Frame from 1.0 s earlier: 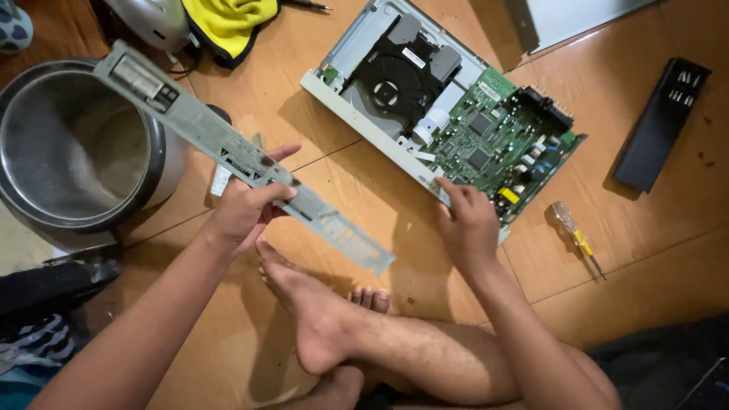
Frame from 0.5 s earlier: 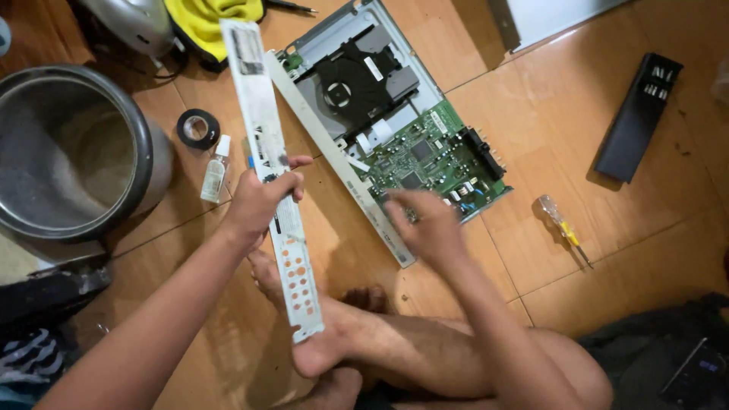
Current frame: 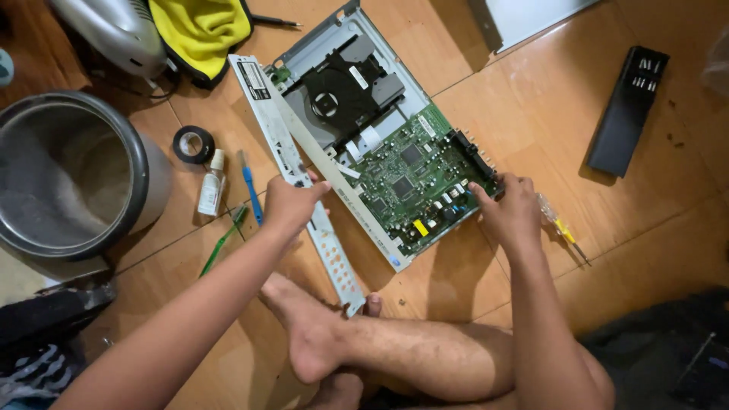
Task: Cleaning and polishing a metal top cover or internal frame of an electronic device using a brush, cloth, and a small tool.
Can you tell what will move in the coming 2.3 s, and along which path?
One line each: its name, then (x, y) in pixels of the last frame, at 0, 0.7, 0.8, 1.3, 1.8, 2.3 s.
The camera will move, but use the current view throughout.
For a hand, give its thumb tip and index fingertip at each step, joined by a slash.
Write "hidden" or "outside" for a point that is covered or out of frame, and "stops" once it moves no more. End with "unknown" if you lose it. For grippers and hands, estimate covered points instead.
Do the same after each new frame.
long perforated metal panel: (298, 182) (316, 165) (320, 164) (316, 135) (265, 109) (278, 106)
open DVD player chassis with green circuit board: (377, 134) (396, 122) (400, 119) (386, 96) (296, 116) (283, 134)
left hand: (326, 186)/(316, 185) (341, 175)/(332, 173) (352, 168)/(347, 164) (339, 132)/(328, 143) (329, 97)/(293, 86) (309, 127)/(294, 136)
right hand: (472, 188)/(495, 183) (496, 168)/(522, 171) (500, 165)/(532, 166) (465, 190)/(485, 169) (363, 212)/(364, 187) (309, 257)/(314, 213)

